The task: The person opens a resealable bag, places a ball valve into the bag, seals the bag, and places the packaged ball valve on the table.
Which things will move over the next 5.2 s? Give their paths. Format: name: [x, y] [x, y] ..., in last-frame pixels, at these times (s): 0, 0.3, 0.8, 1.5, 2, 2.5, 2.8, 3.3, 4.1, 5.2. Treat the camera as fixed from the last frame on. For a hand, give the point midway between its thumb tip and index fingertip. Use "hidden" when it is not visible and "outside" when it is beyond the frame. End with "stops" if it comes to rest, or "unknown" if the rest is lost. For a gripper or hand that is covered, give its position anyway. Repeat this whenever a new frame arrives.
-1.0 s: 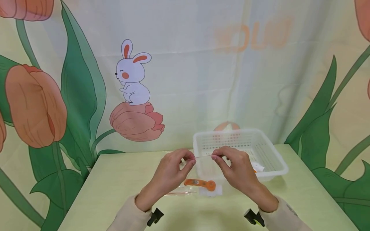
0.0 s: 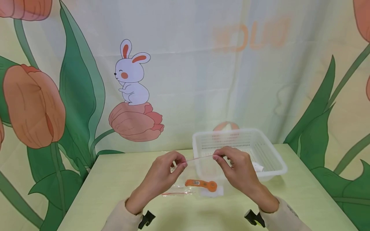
left hand: [182, 159] [180, 159] [175, 160] [172, 159] [173, 159] [176, 165] [174, 173] [170, 183] [156, 168] [154, 169]
right hand: [206, 153] [205, 153] [208, 153] [209, 154] [210, 157] [210, 157] [211, 163] [213, 172] [211, 175] [212, 177]

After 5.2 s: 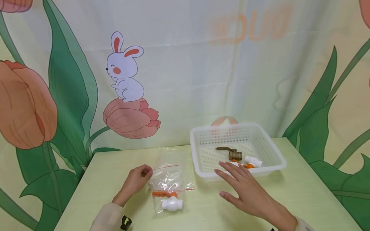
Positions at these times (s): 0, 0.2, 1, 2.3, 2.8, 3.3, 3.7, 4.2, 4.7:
left hand: [152, 166] [152, 167] [159, 175] [166, 182] [158, 176] [155, 170] [159, 173] [159, 177] [154, 169]

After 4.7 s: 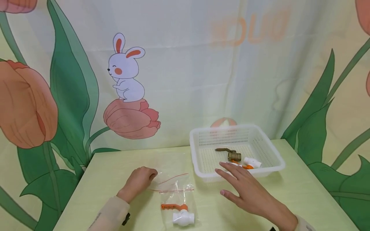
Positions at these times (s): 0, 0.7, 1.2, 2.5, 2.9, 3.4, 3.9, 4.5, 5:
clear zip bag with red seal: [172, 165] [167, 161] [162, 150] [198, 143] [199, 145] [197, 152] [197, 155] [189, 159] [177, 157]
left hand: [154, 170] [150, 155] [148, 147] [182, 148] [186, 152] [187, 151] [179, 153] [178, 155] [164, 154]
right hand: [211, 174] [211, 161] [207, 151] [195, 141] [197, 144] [195, 148] [204, 148] [201, 151] [212, 142]

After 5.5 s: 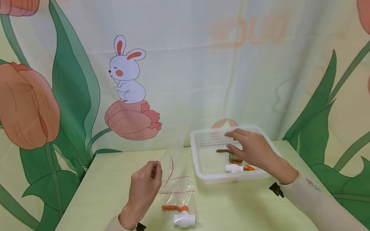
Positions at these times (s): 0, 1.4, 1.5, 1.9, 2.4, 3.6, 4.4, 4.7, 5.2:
clear zip bag with red seal: [173, 159] [174, 161] [174, 161] [175, 161] [176, 163] [178, 164] [177, 161] [179, 158] [180, 155]
white ball valve with orange handle: [235, 168] [235, 168] [235, 168] hidden hidden [223, 161] [224, 156] [224, 153] [218, 144]
left hand: [158, 160] [160, 163] [160, 163] [161, 163] [162, 164] [164, 165] [163, 161] [163, 158] [167, 151]
right hand: [219, 139] [220, 160] [218, 161] [211, 164] [210, 165] [213, 160] [218, 149] stops

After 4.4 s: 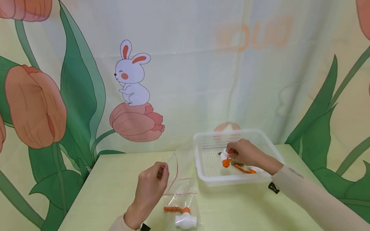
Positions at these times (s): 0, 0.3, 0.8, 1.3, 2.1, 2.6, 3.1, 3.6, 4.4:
clear zip bag with red seal: [180, 162] [181, 160] [182, 157] [184, 152] [191, 158] [192, 157] [188, 157] [168, 162] [187, 166]
white ball valve with orange handle: [226, 158] [226, 155] [221, 146] [214, 138] [199, 149] [199, 148] [198, 157] [197, 157] [197, 160]
left hand: [166, 162] [166, 159] [170, 152] [172, 147] [182, 145] [184, 149] [186, 151] [190, 155] [188, 154]
right hand: [220, 151] [220, 151] [219, 149] [221, 148] [212, 162] [206, 161] [203, 163] [203, 161] [203, 164]

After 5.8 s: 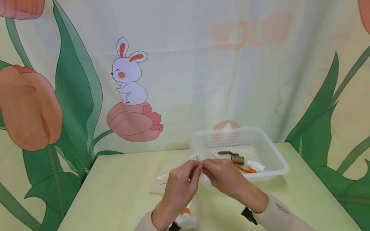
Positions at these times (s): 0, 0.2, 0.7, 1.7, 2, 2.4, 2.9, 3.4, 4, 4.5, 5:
clear zip bag with red seal: [201, 169] [201, 169] [200, 172] [195, 172] [191, 172] [191, 172] [193, 173] [197, 175] [203, 180] [202, 183] [198, 187]
white ball valve with orange handle: [198, 162] [199, 164] [199, 183] [193, 186] [191, 182] [190, 185] [192, 185] [200, 186] [208, 191] [208, 194] [203, 198]
left hand: [196, 161] [196, 161] [195, 161] [185, 154] [182, 152] [181, 151] [182, 153] [182, 156] [179, 160] [192, 158] [191, 165]
right hand: [195, 164] [195, 165] [195, 167] [201, 159] [201, 166] [197, 168] [200, 164] [203, 157] [205, 156] [202, 158] [200, 163]

